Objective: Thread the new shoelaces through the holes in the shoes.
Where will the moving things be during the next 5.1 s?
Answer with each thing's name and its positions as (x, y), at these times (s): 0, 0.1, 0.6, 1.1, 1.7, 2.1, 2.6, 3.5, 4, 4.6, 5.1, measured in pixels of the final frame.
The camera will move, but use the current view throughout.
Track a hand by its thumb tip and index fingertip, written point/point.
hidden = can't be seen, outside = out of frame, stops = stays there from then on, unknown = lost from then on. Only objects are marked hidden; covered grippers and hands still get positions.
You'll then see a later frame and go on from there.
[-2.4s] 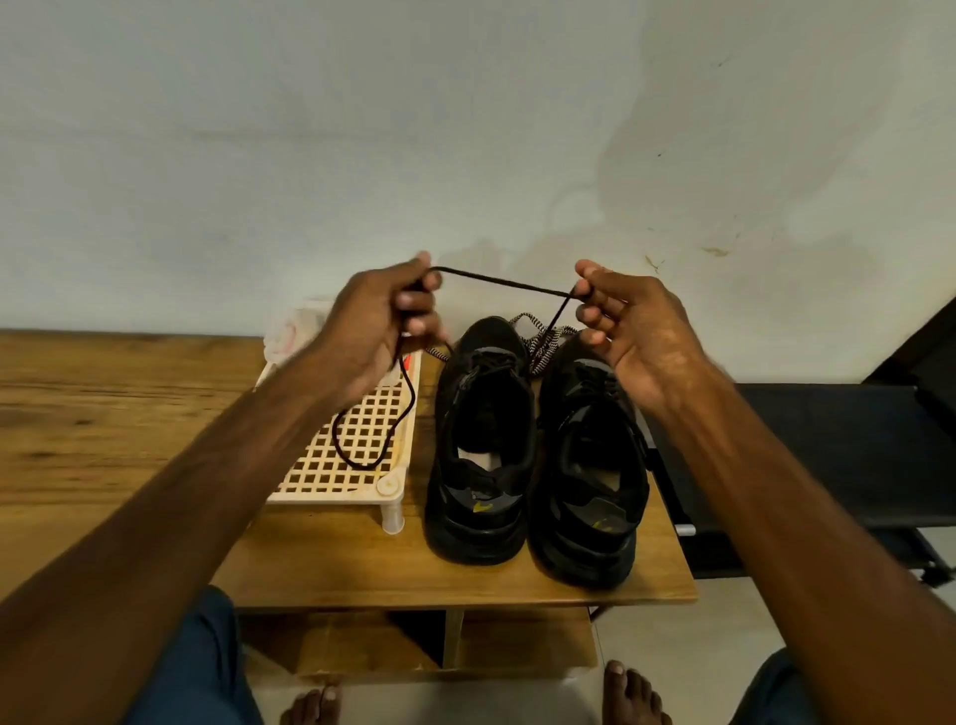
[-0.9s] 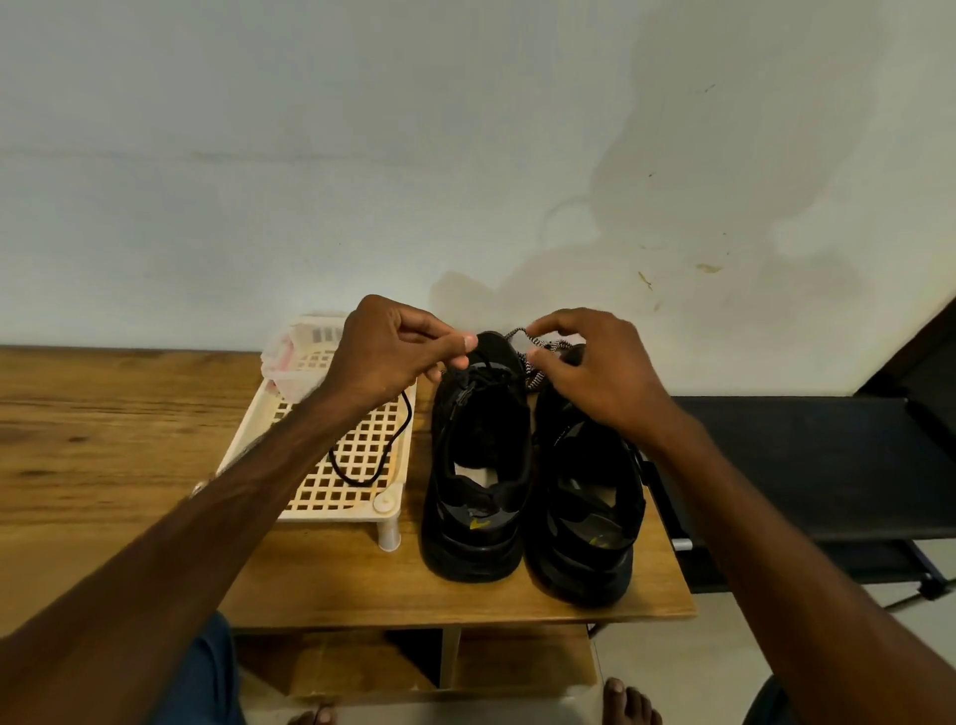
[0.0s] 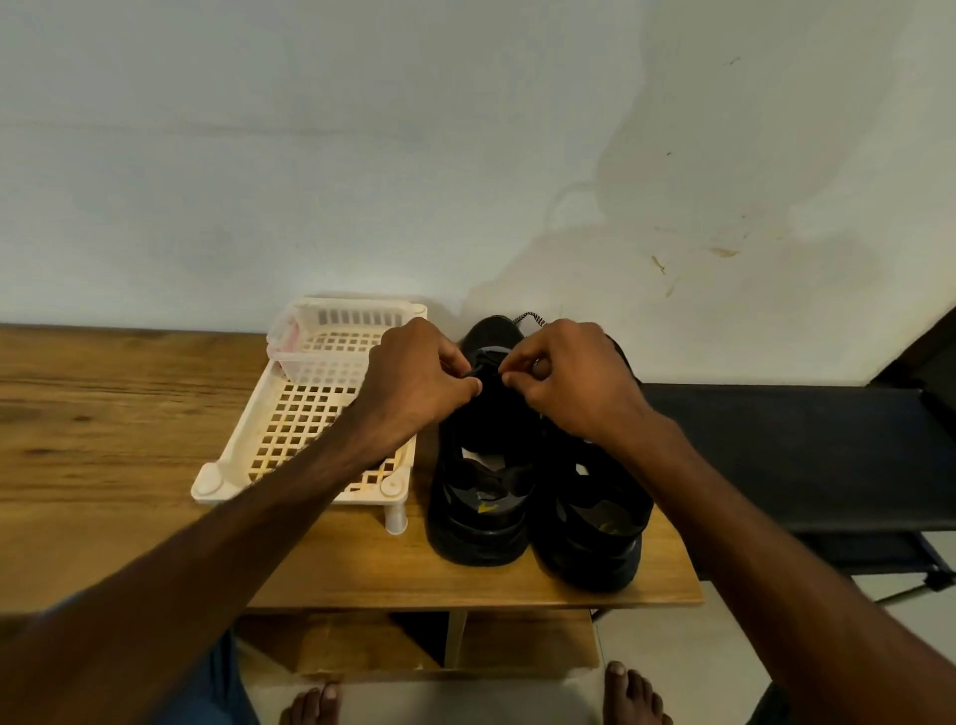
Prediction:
black shoelace: (484, 374) (486, 374) (460, 369) (460, 369) (462, 370) (465, 368) (466, 370) (459, 379) (522, 306) (472, 367) (412, 361)
left hand: (481, 381)/(473, 371) (478, 381)/(472, 371) (454, 388)/(459, 370) (457, 384)/(454, 373) (460, 384)/(459, 375) (455, 380)/(460, 370) (459, 378)/(461, 369) (431, 352)/(442, 351) (432, 343)/(436, 345) (449, 366)/(457, 371) (365, 282)/(373, 287)
right hand: (508, 371)/(497, 366) (512, 376)/(499, 371) (513, 376)/(503, 370) (516, 361)/(499, 360) (515, 347)/(511, 346) (496, 366)/(490, 367) (483, 373)/(478, 377) (488, 389)/(480, 371) (557, 282)/(564, 243) (501, 396)/(512, 331) (505, 390)/(520, 326)

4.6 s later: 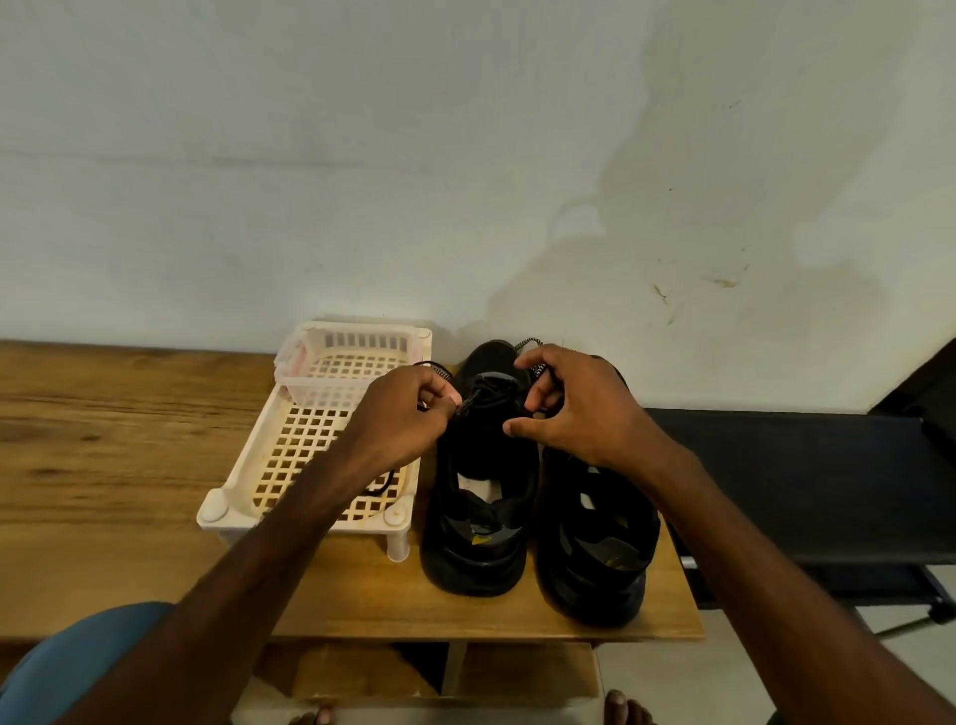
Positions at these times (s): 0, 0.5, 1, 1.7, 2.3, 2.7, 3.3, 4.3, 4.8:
black shoelace: (475, 396) (416, 391) (455, 400) (445, 389) (443, 391) (436, 390) (464, 401) (427, 314) (473, 291)
left hand: (452, 395)/(460, 400) (372, 314)/(380, 319) (453, 401)/(461, 401) (429, 352)/(439, 363) (454, 402)/(447, 412) (461, 390)/(446, 406) (449, 398)/(440, 401) (393, 305)/(405, 315) (467, 320)/(444, 269)
right hand: (503, 426)/(515, 361) (507, 420)/(522, 356) (548, 426)/(522, 411) (524, 365)/(516, 344) (513, 425)/(516, 399) (520, 425)/(519, 402) (519, 424)/(520, 400) (583, 311)/(548, 340) (550, 377)/(521, 362)

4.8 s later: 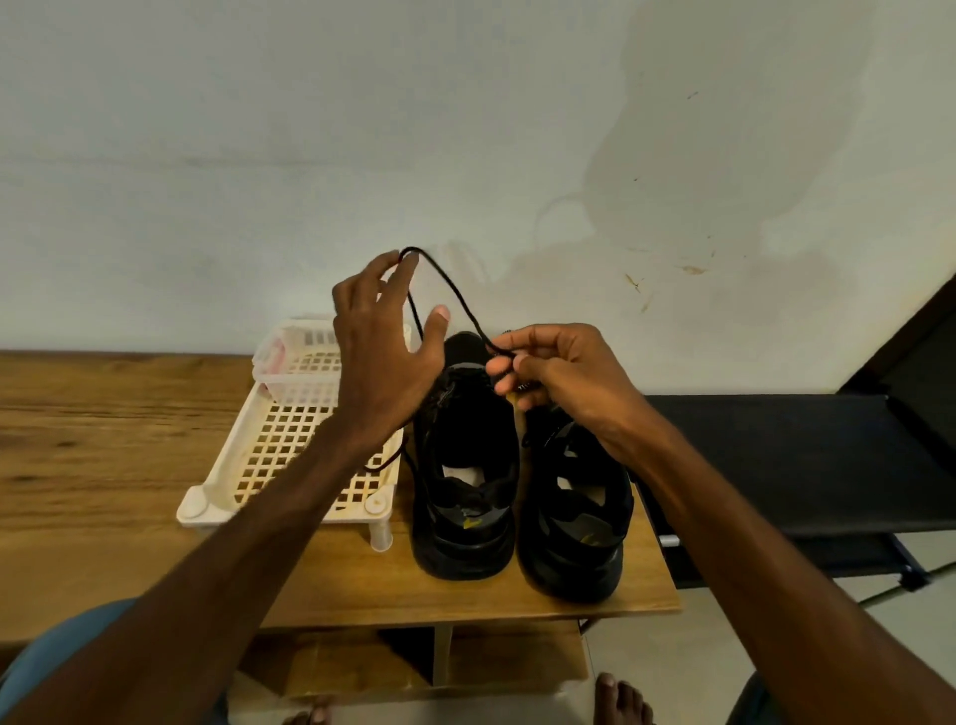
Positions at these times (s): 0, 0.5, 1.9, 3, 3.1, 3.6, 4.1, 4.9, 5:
black shoelace: (447, 281) (496, 357) (482, 373) (504, 397) (502, 397) (500, 390) (497, 380) (446, 347) (443, 342)
left hand: (442, 310)/(419, 261) (490, 355)/(506, 323) (482, 369)/(483, 363) (496, 401)/(498, 397) (493, 401)/(495, 397) (492, 399)/(496, 394) (482, 412)/(485, 392) (414, 303)/(420, 301) (422, 309)/(429, 307)
right hand: (525, 363)/(497, 349) (521, 359)/(493, 348) (490, 382)/(499, 376) (516, 397)/(510, 393) (513, 397)/(510, 393) (516, 382)/(506, 389) (514, 376)/(516, 391) (514, 398)/(501, 395) (510, 395)/(502, 396)

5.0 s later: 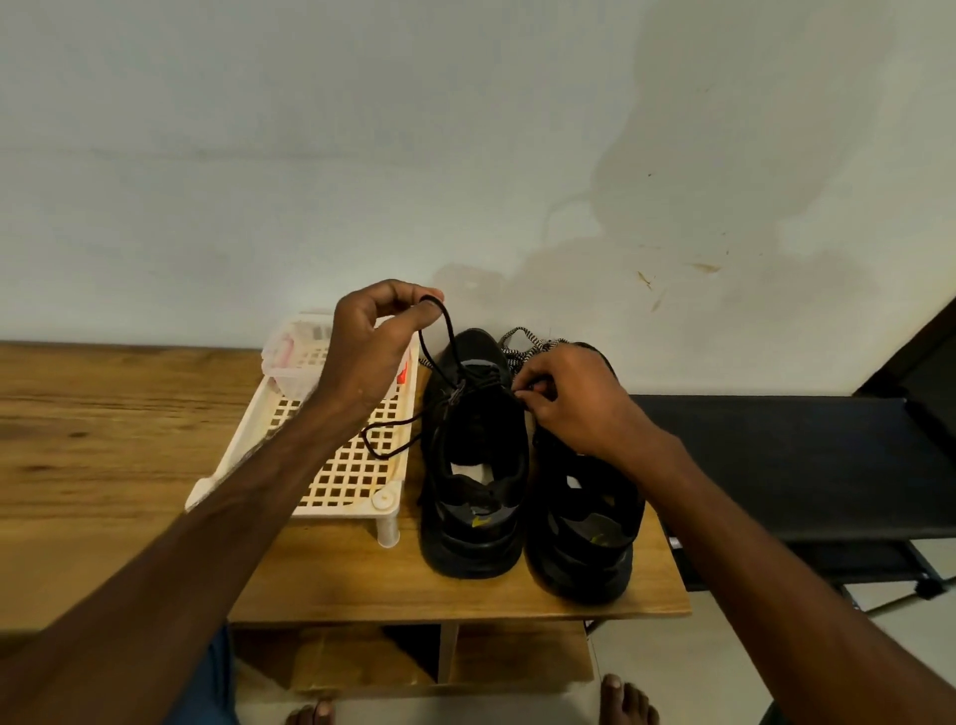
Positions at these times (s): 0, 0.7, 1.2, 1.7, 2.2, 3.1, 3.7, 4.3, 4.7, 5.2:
black shoelace: (451, 338) (475, 371) (489, 376) (488, 378) (499, 386) (554, 333) (468, 349) (471, 330) (500, 362) (496, 358)
left hand: (431, 304)/(438, 302) (453, 352)/(451, 348) (472, 376)/(470, 374) (478, 384)/(473, 365) (477, 402)/(465, 387) (474, 397)/(446, 402) (468, 334)/(486, 301) (425, 320)/(419, 327) (486, 340)/(476, 312) (470, 329)/(466, 358)
right hand: (519, 392)/(510, 393) (532, 380)/(517, 368) (538, 344)/(529, 347) (503, 378)/(505, 388) (535, 362)/(534, 378) (574, 289)/(565, 256) (547, 367)/(550, 395) (541, 316)/(519, 351) (532, 372)/(508, 362) (544, 359)/(524, 353)

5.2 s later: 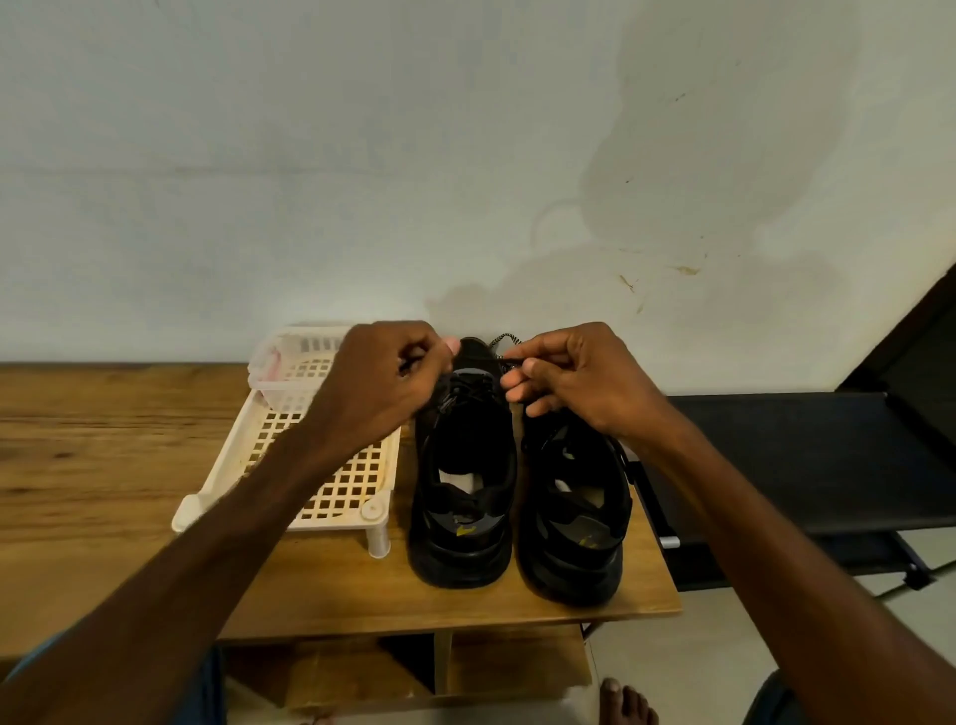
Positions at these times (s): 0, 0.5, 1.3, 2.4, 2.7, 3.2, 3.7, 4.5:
black shoelace: (481, 365) (491, 380) (487, 406) (496, 415) (497, 412) (499, 412) (504, 406) (448, 368)
left hand: (454, 338)/(451, 366) (473, 359)/(475, 341) (484, 402)/(482, 400) (489, 418)/(493, 421) (492, 414)/(494, 414) (500, 409)/(495, 406) (503, 406)/(500, 405) (433, 348)/(428, 345)
right hand: (528, 365)/(509, 360) (516, 372)/(517, 379) (496, 413)/(504, 408) (499, 416)/(506, 414) (502, 410)/(503, 413) (505, 409)/(502, 406) (518, 414)/(513, 413) (564, 342)/(563, 354)

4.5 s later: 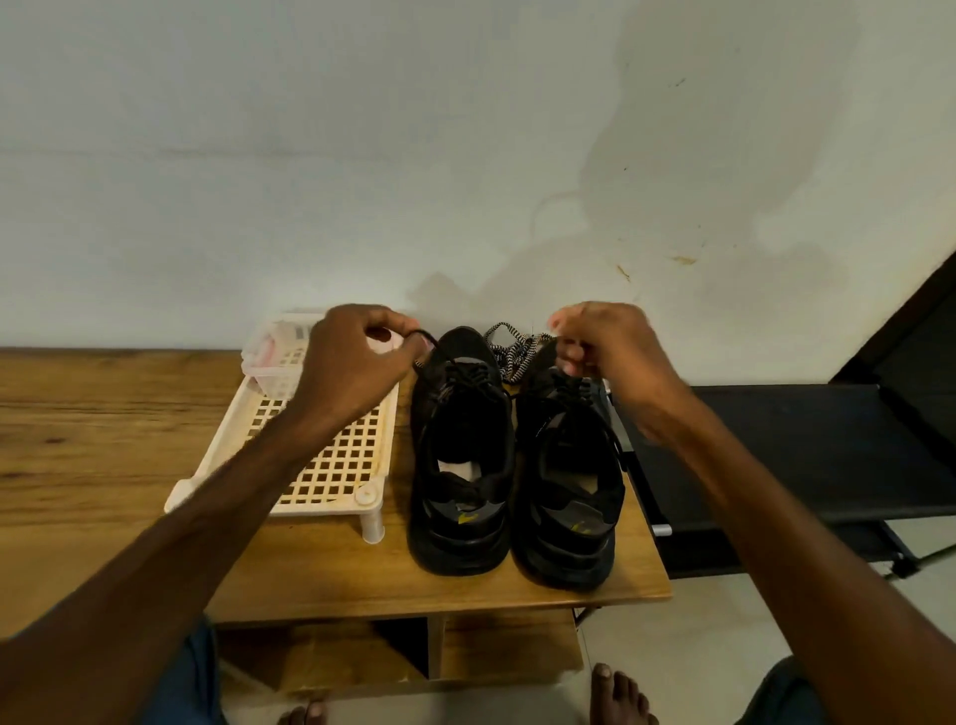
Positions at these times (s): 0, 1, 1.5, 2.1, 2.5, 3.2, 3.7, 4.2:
black shoelace: (444, 354) (481, 380) (493, 390) (492, 387) (487, 382) (514, 335) (470, 347) (467, 358)
left hand: (428, 333)/(424, 331) (462, 372)/(459, 369) (468, 393)/(470, 385) (473, 380)/(470, 383) (469, 386)/(469, 384) (469, 322)/(478, 359) (440, 338)/(451, 335) (466, 345)/(467, 354)
right hand: (560, 328)/(559, 341) (512, 402)/(498, 399) (518, 405)/(513, 391) (513, 385)/(519, 393) (517, 371)/(527, 401) (553, 309)/(538, 306) (550, 344)/(570, 358) (478, 356)/(466, 356)

